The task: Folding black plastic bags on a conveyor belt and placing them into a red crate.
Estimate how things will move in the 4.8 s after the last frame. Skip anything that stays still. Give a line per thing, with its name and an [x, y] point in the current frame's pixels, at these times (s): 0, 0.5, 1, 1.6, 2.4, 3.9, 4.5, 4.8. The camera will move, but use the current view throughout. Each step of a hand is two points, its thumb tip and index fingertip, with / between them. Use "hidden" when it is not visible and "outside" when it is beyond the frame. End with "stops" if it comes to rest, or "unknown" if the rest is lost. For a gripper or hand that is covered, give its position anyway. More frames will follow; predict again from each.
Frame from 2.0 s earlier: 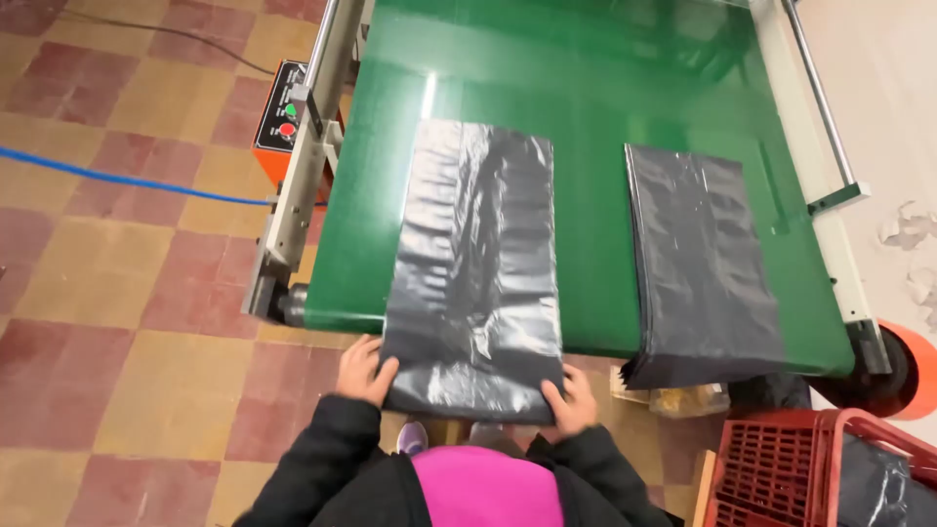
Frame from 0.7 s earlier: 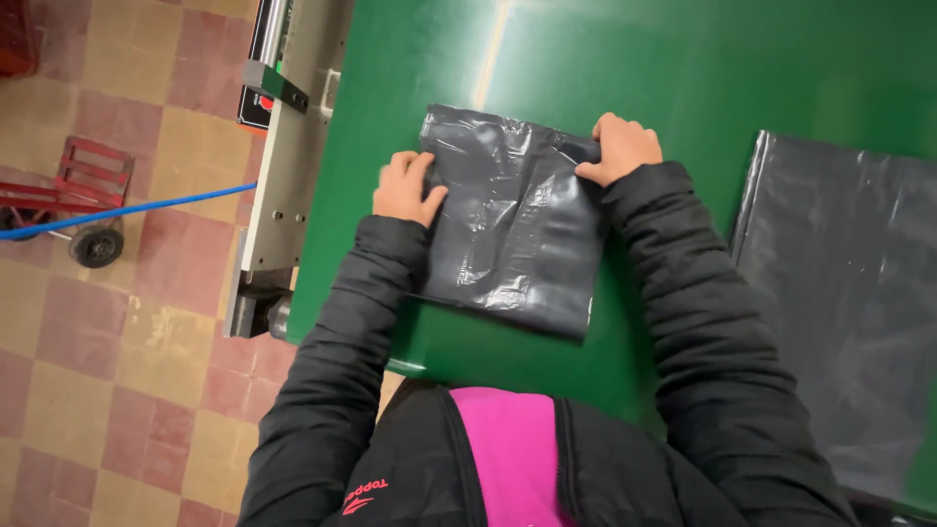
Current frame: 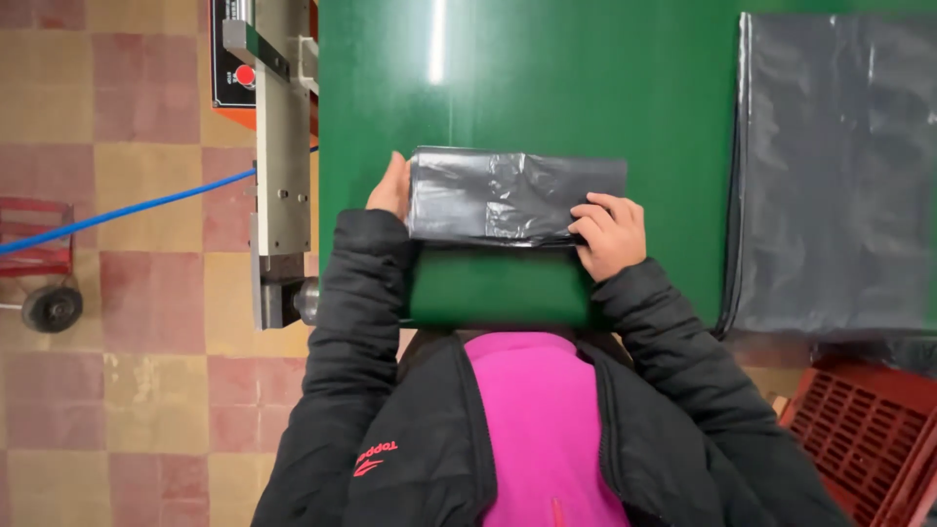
black plastic bag: [515, 199] [511, 208] [518, 210] [546, 207] [540, 215] stops
black plastic bag: [834, 176] [834, 176] [834, 176] [834, 176] [790, 206] [770, 169] [773, 216] [803, 215]
left hand: [388, 150]/[440, 158] [525, 217]/[524, 166] [455, 288]/[449, 278] [505, 179]/[486, 180] [740, 355]/[775, 352] [835, 219]/[860, 178] [698, 167]/[695, 152] [744, 257]/[778, 228]
right hand: [581, 234]/[577, 228] [494, 198]/[518, 150] [481, 297]/[473, 251] [571, 228]/[557, 221] [747, 362]/[730, 334] [854, 120]/[879, 95] [871, 270]/[872, 259] [874, 273]/[878, 256]

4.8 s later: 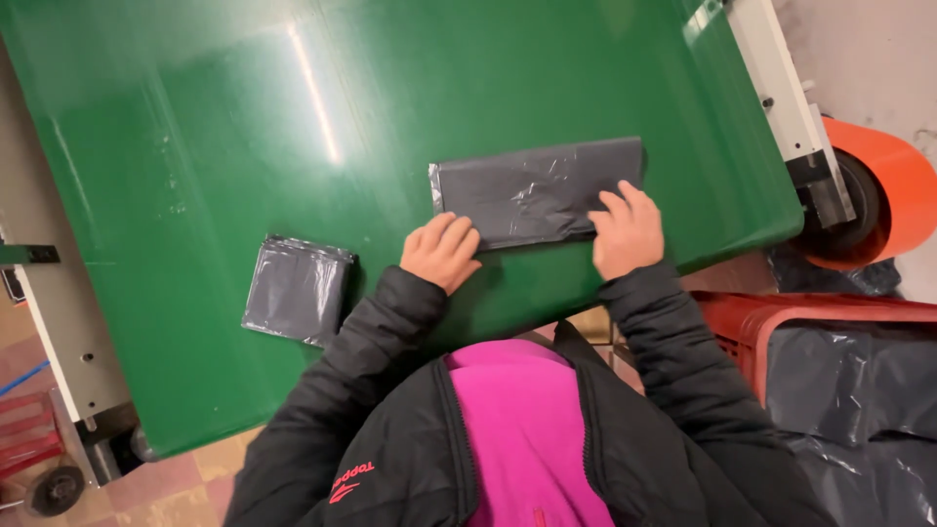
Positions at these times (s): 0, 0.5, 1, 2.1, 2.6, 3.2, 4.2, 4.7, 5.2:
black plastic bag: [297, 290] [297, 290] [297, 290] [316, 313] [602, 416] hidden hidden hidden hidden
black plastic bag: [536, 193] [567, 210] [582, 201] [309, 359] [606, 481] [898, 346] hidden hidden hidden
black plastic bag: hidden hidden hidden hidden hidden [327, 301] [289, 275] [199, 343] [280, 236]
left hand: [475, 260]/[475, 228] [530, 176]/[536, 218] [553, 178]/[533, 169] [323, 303]/[307, 287] [560, 417]/[587, 403] [484, 364]/[481, 345] [291, 382]/[298, 379] [172, 376]/[188, 357] [213, 242]/[195, 232]
right hand: [603, 227]/[595, 212] [559, 269]/[549, 255] [602, 225]/[594, 215] [337, 321]/[345, 265] [629, 416]/[654, 387] [872, 397]/[893, 378] [434, 341]/[439, 336] [397, 318]/[367, 308] [346, 173]/[345, 167]

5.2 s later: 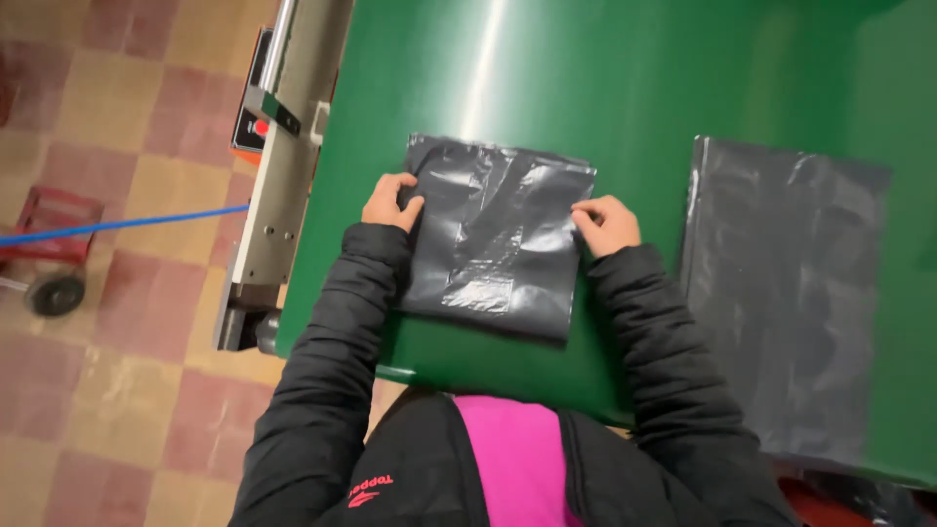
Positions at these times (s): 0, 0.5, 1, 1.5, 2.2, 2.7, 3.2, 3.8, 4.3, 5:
black plastic bag: [495, 237] [494, 237] [465, 270] [456, 289] [531, 305] [532, 309] [519, 297] stops
black plastic bag: [783, 300] [783, 300] [783, 300] [783, 300] [783, 300] [783, 300] [744, 316] [730, 275] [730, 280] [728, 315]
left hand: [421, 203]/[412, 186] [445, 210]/[441, 181] [356, 208]/[419, 217] [391, 324]/[391, 301] [502, 264]/[497, 276] [555, 342]/[551, 302] [685, 442]/[711, 451] [676, 199]/[667, 202] [675, 211]/[666, 200] [609, 221]/[660, 245]
right hand: [575, 216]/[574, 209] [550, 188]/[563, 167] [521, 299]/[512, 291] [512, 332]/[505, 324] [540, 340]/[533, 317] [622, 441]/[616, 422] [687, 459]/[682, 449] [827, 283]/[844, 273] [802, 235]/[829, 201] [829, 353]/[832, 342]

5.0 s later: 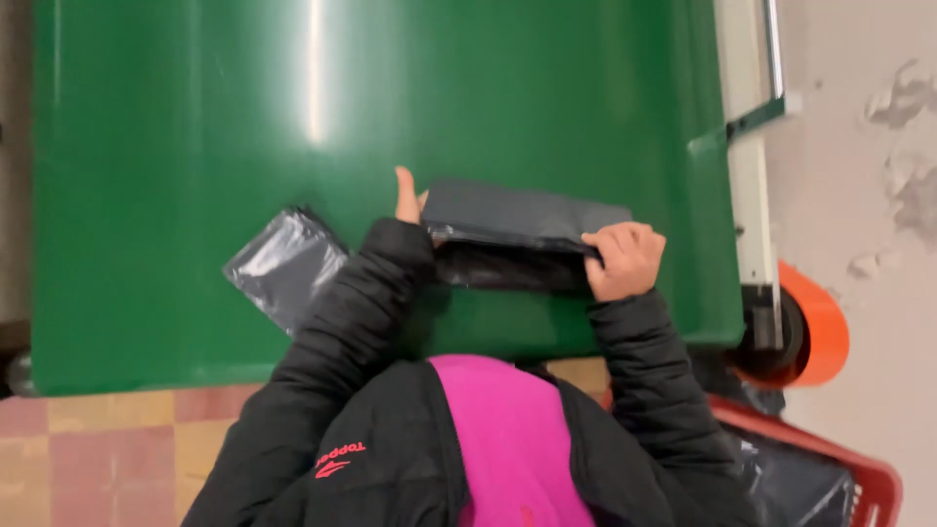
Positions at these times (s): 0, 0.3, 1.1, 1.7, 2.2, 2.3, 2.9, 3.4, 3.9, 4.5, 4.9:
black plastic bag: [286, 268] [286, 268] [286, 268] [286, 268] [293, 240] [306, 241] [343, 331] outside hidden hidden hidden
black plastic bag: [523, 234] [523, 243] [561, 253] [585, 275] [319, 277] [327, 272] [354, 350] outside [724, 498] [715, 475] [737, 516]
left hand: [402, 168]/[465, 182] [438, 211]/[426, 191] [524, 199]/[505, 233] [564, 260]/[544, 244] [282, 243]/[255, 232] [297, 238]/[266, 224] [339, 317]/[338, 293] outside [695, 521]/outside [664, 490]/[741, 516] outside
right hand: [592, 247]/[588, 236] [576, 286]/[568, 276] [562, 299]/[554, 288] [595, 296]/[602, 290] [346, 289]/[364, 262] [345, 282]/[364, 261] [353, 356]/[404, 276] outside/[666, 512] [712, 516]/[742, 510] outside outside

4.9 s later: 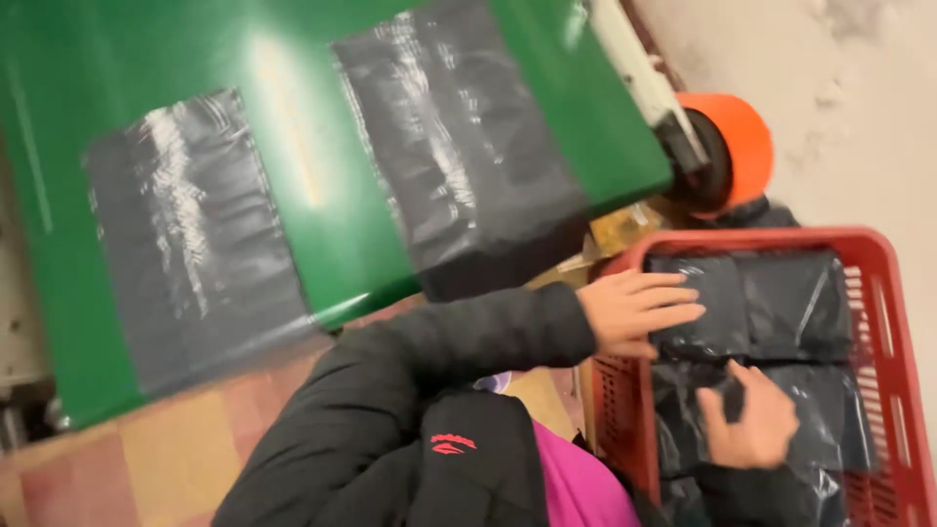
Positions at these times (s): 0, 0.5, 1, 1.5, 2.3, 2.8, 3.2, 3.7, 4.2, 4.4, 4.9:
black plastic bag: [198, 242] [198, 242] [181, 289] [200, 230] [197, 218] [180, 254] [171, 269] [250, 269] [257, 259] [237, 248] [237, 248]
black plastic bag: [457, 146] [457, 146] [457, 146] [457, 146] [457, 146] [457, 146] [457, 146] [457, 146] [457, 146] [457, 146] [452, 128]
left hand: [647, 353]/[696, 311] [200, 379]/[192, 388] [177, 412]/[173, 414] [52, 248]/[98, 247] [216, 235]/[194, 203] [95, 268]/[153, 236] [125, 318]/[78, 288] [204, 283]/[218, 294] [209, 254]/[184, 242] [330, 290]/[332, 263] [447, 271]/[469, 258]
right hand: [692, 396]/[735, 358] [377, 337]/[381, 313] [346, 356]/[349, 343] [287, 164]/[290, 170] [270, 162]/[266, 134] [234, 237]/[213, 229] [265, 272]/[238, 258] [267, 333]/[250, 317] [381, 329]/[368, 337] [477, 311]/[471, 309] [550, 251]/[564, 250]

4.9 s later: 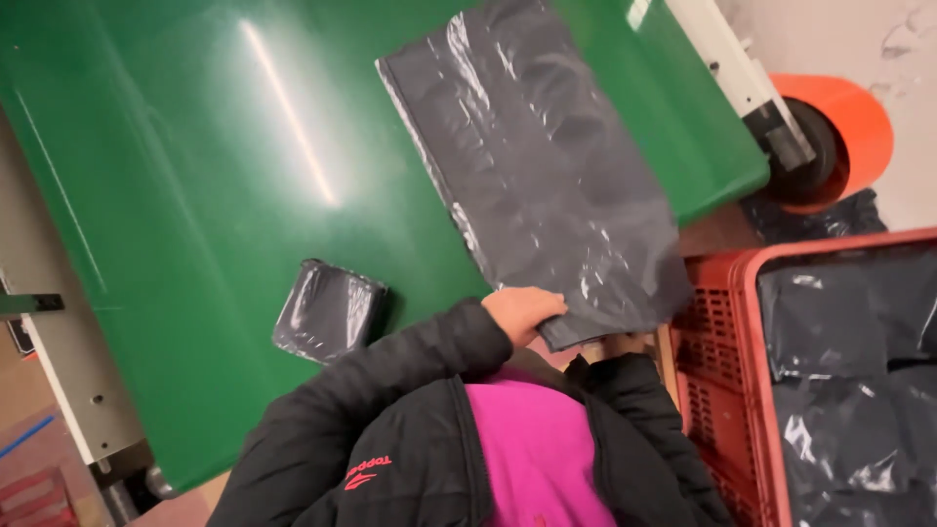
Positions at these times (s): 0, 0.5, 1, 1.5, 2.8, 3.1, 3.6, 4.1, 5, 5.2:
black plastic bag: [331, 310] [331, 310] [331, 310] [331, 310] [331, 310] [331, 310] [349, 280] [454, 282] [896, 494] hidden
black plastic bag: [539, 176] [523, 142] [506, 152] [506, 177] [563, 200] [575, 196] [371, 311] [453, 319] outside [903, 501]
left hand: [538, 322]/[563, 309] [420, 103]/[416, 92] [424, 107]/[394, 96] [363, 155]/[426, 154] [524, 197]/[508, 204] [531, 186]/[515, 181] [318, 310]/[292, 302] [439, 288]/[409, 255] [818, 498]/[923, 517] [820, 480]/outside
right hand: [625, 272]/[640, 269] [591, 72]/[601, 36] [541, 78]/[546, 36] [574, 118]/[564, 111] [592, 227]/[581, 215] [596, 239]/[600, 237] [400, 313]/[400, 268] [468, 334]/[488, 304] [889, 506]/[933, 493] [890, 499]/outside

